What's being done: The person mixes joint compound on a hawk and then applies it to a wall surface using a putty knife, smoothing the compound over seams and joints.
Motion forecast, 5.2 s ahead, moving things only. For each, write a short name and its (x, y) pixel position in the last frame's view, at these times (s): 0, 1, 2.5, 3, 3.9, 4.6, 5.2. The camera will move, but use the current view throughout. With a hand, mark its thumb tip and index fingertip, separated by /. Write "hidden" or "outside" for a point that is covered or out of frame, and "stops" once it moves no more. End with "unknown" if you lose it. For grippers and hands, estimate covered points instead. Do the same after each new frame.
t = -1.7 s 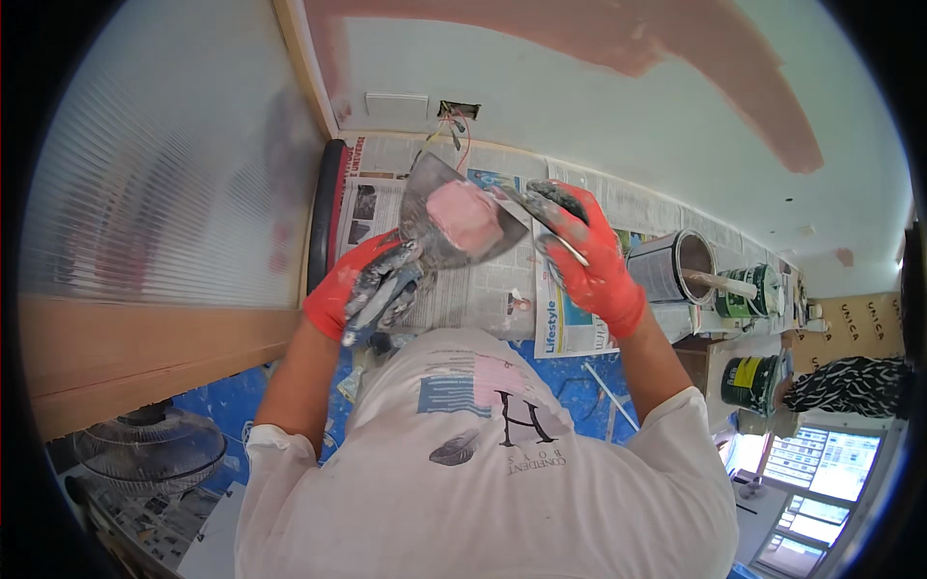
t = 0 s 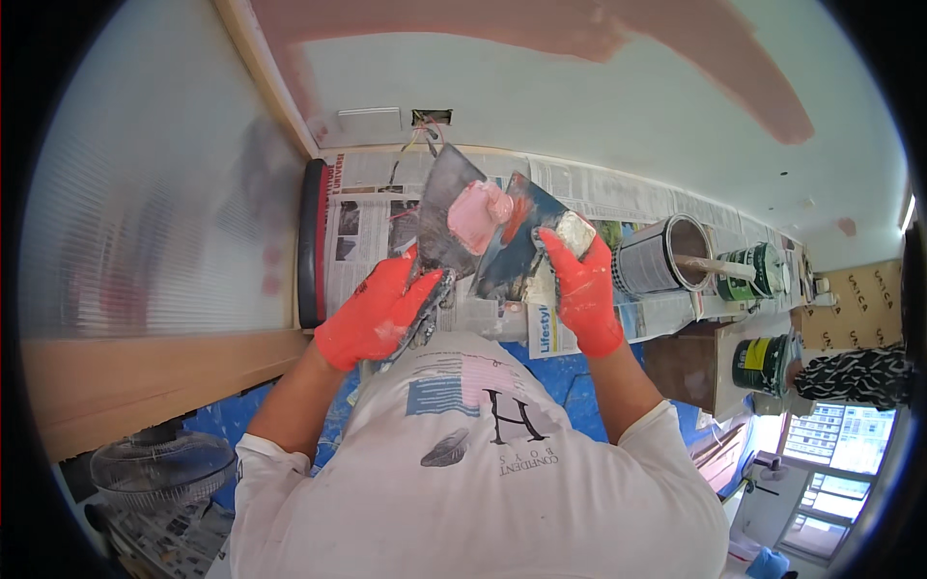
wide fan-shaped putty knife with handle: (448, 236) (400, 235) (427, 199) (437, 277) (408, 240) (433, 221) (418, 228)
rectangular steel scraper with white grip: (532, 239) (565, 187) (535, 223) (551, 208) (522, 227) (472, 226) (473, 224)
left hand: (410, 312)/(434, 270) (383, 270)/(392, 261) (398, 274)/(408, 229) (416, 309)/(422, 284) (378, 308)/(393, 258) (412, 283)/(422, 250) (407, 271)/(410, 250)
right hand: (535, 247)/(546, 223) (562, 218)/(599, 178) (537, 258)/(554, 208) (573, 243)/(571, 206) (537, 254)/(515, 222) (475, 249)/(479, 213) (463, 250)/(457, 213)

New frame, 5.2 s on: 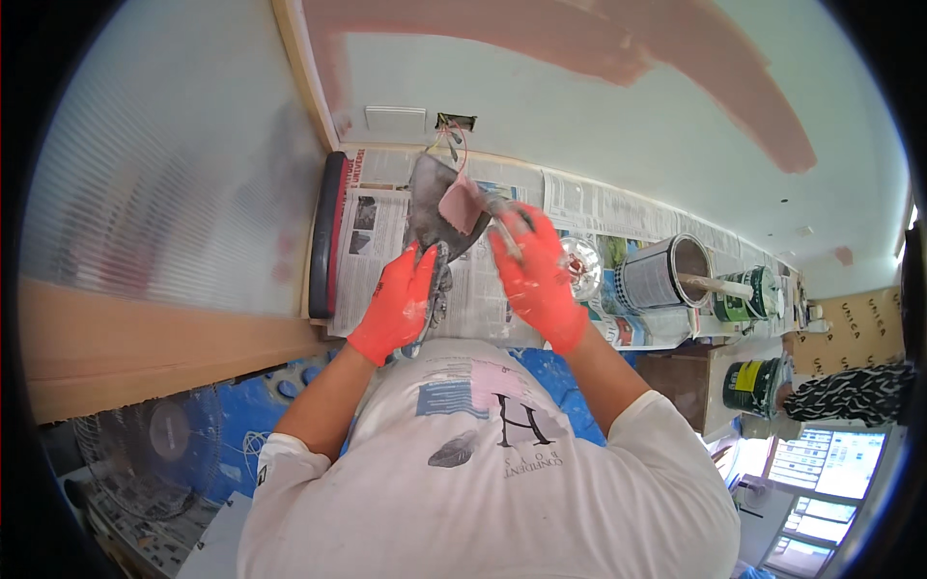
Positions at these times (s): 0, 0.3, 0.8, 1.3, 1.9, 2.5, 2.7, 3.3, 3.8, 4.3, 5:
wide fan-shaped putty knife with handle: (442, 227) (435, 226) (431, 238) (429, 277) (452, 251) (428, 219) (423, 213) (461, 223) (452, 266) (439, 273) (445, 226)
rectangular steel scraper with white grip: (501, 226) (462, 244) (486, 239) (505, 269) (584, 227) (564, 236) (558, 236) (529, 229) (551, 250) (524, 267) (550, 222)
left hand: (428, 268)/(431, 248) (427, 275)/(423, 246) (414, 285)/(419, 263) (385, 285)/(407, 277) (415, 287)/(432, 264) (413, 265)/(409, 244) (410, 255)/(409, 226) (435, 287)/(449, 256) (413, 271)/(421, 284) (406, 287)/(413, 278) (435, 260)/(440, 237)
right hand: (489, 250)/(487, 214) (472, 263)/(466, 233) (487, 265)/(480, 231) (525, 304)/(501, 269) (588, 276)/(589, 242) (580, 264)/(581, 233) (569, 265)/(576, 228) (522, 265)/(542, 220) (557, 279)/(548, 244) (544, 302)/(522, 274) (581, 231)/(558, 218)

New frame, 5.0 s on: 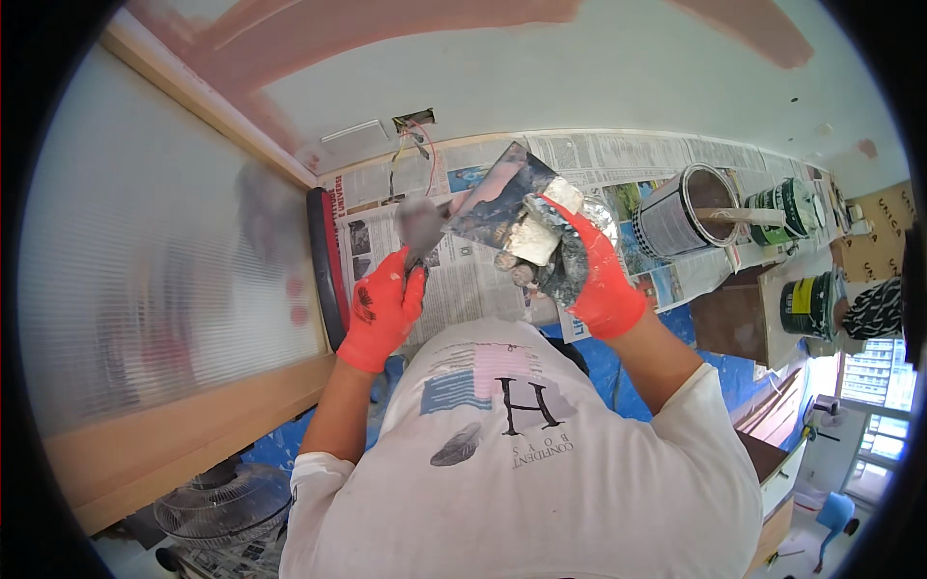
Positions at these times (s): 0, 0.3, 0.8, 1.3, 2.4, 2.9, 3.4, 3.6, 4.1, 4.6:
wide fan-shaped putty knife with handle: (419, 239) (425, 252) (354, 267) (348, 278) (346, 263) (417, 271) (424, 263) (390, 239) (407, 205) (392, 211)
rectangular steel scraper with white grip: (516, 207) (533, 166) (467, 154) (446, 141) (520, 181) (477, 266) (530, 212) (477, 292) (558, 210) (524, 183)
left hand: (418, 277)/(416, 251) (399, 294)/(397, 269) (349, 317)/(348, 295) (346, 327)/(345, 305) (362, 312)/(344, 286) (387, 286)/(398, 308) (380, 302)/(389, 290) (359, 263)/(381, 277) (408, 266)/(406, 228) (395, 287)/(390, 250)
right hand: (553, 208)/(525, 200) (556, 175)/(531, 172) (457, 162)/(449, 158) (451, 136)/(442, 135) (530, 183)/(513, 173) (513, 291)/(470, 261) (551, 275)/(533, 234) (517, 313)/(498, 269) (560, 260)/(572, 210) (539, 197)/(541, 190)

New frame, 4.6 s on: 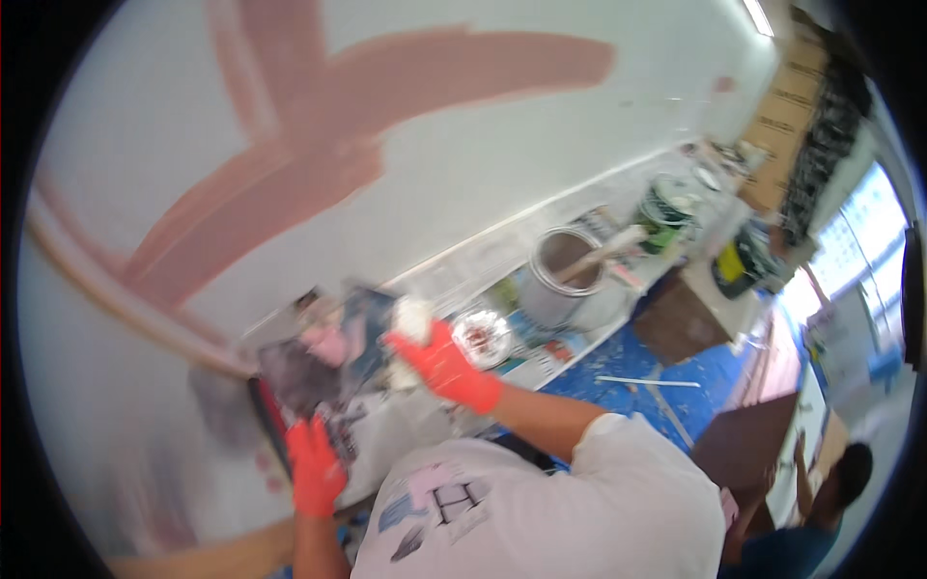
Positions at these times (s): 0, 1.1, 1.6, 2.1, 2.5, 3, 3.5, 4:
wide fan-shaped putty knife with handle: (309, 384) (314, 433) (316, 395) (287, 382) (289, 413) (292, 413) (280, 406) (238, 376)
rectangular steel scraper with white grip: (381, 337) (340, 419) (366, 366) (408, 386) (409, 378) (405, 363) (392, 331) (329, 287)
left hand: (331, 440)/(316, 413) (298, 463)/(299, 450) (307, 427)/(306, 414) (322, 420)/(318, 407) (302, 439)/(300, 425) (300, 445)/(299, 430) (291, 439)/(289, 423) (253, 426)/(254, 401)
right hand: (394, 344)/(397, 336) (386, 428)/(337, 430) (413, 385)/(380, 359) (427, 391)/(405, 373) (418, 371)/(413, 355) (412, 374)/(410, 348) (404, 318)/(396, 315) (354, 277)/(342, 271)

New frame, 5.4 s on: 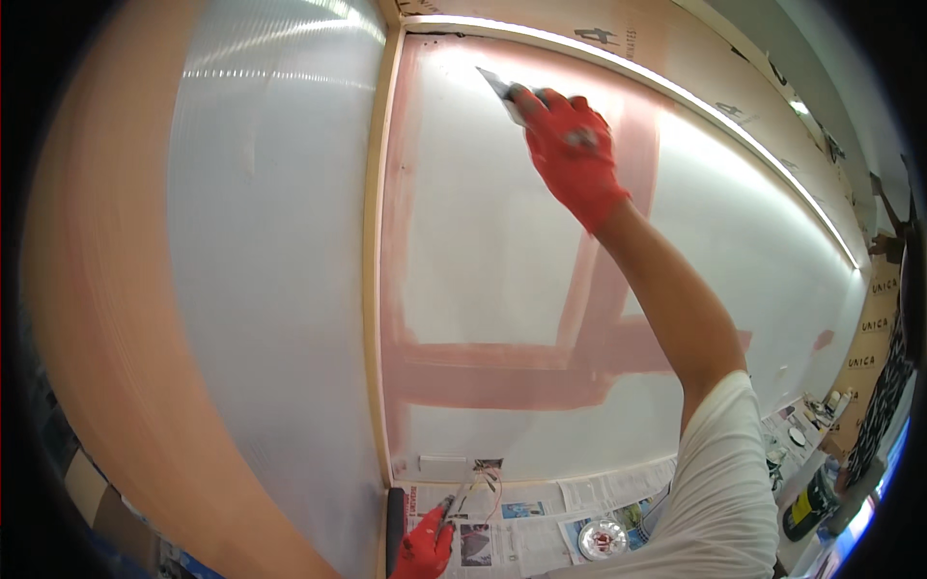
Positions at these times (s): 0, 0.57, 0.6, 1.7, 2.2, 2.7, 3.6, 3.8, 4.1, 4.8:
wide fan-shaped putty knife with handle: (458, 499) (467, 499) (462, 499) (473, 508) (481, 512) stops
rectangular steel scraper with white grip: (504, 94) (478, 58) (473, 57) (445, 52) (444, 56) (429, 51) (440, 56) (431, 51) (428, 53) (472, 55)
left hand: (451, 535)/(444, 517) (448, 543)/(453, 525) (444, 543)/(449, 525) (463, 535)/(464, 519) (462, 539)/(469, 525) (466, 538)/(466, 524) (474, 543)/(472, 525) (472, 543)/(472, 524) (468, 545)/(467, 529) (471, 546)/(467, 531)
right hand: (538, 127)/(524, 104) (489, 71)/(477, 48) (487, 68)/(475, 46) (461, 65)/(446, 42) (450, 78)/(445, 56) (430, 63)/(428, 44) (443, 73)/(439, 50) (433, 65)/(427, 43) (441, 69)/(427, 46) (491, 69)/(473, 42)

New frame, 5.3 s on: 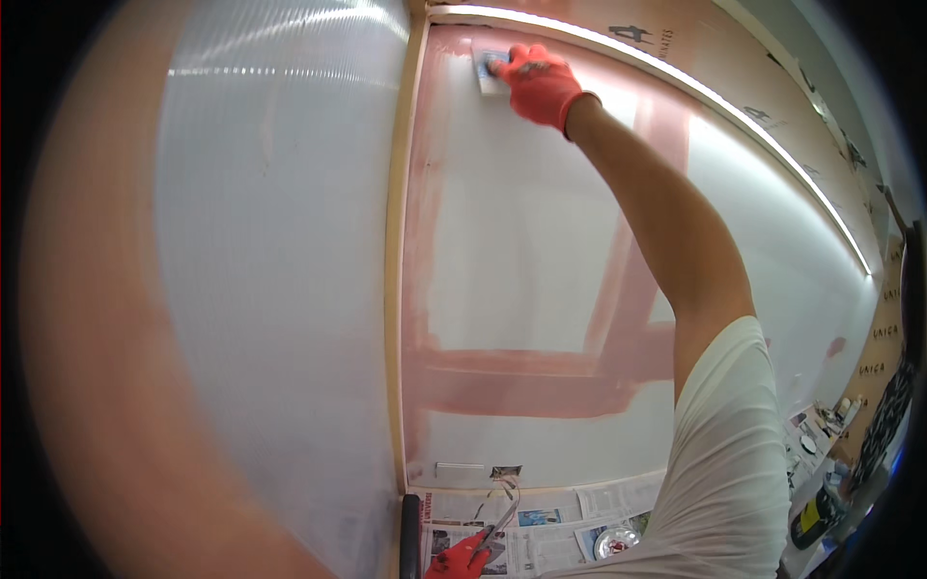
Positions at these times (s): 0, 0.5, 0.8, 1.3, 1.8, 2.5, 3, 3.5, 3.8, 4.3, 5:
wide fan-shaped putty knife with handle: (500, 521) (475, 516) (462, 526) (487, 502) (503, 507) (500, 510) (503, 516) (484, 508) (491, 522) (536, 483) (605, 439)
rectangular steel scraper with white grip: (495, 71) (533, 525) (558, 489) (467, 71) (451, 61) (518, 66) (582, 83) (565, 340) (553, 483) (536, 434) (497, 424)
left hand: (486, 561)/(483, 545) (441, 543)/(477, 542) (442, 546)/(472, 536) (467, 538)/(482, 523) (471, 539)/(486, 526) (465, 539)/(482, 525) (460, 548)/(476, 524) (450, 540)/(477, 527) (457, 542)/(479, 523) (527, 513)/(537, 508) (480, 453)/(460, 427)
right hand: (524, 82)/(500, 65) (569, 538)/(527, 529) (593, 490)/(555, 479) (512, 47)/(485, 44) (494, 31)/(465, 29) (545, 61)/(513, 58) (596, 77)/(576, 60) (604, 350)/(564, 315) (575, 500)/(541, 483) (547, 481)/(530, 464) (575, 482)/(574, 465)

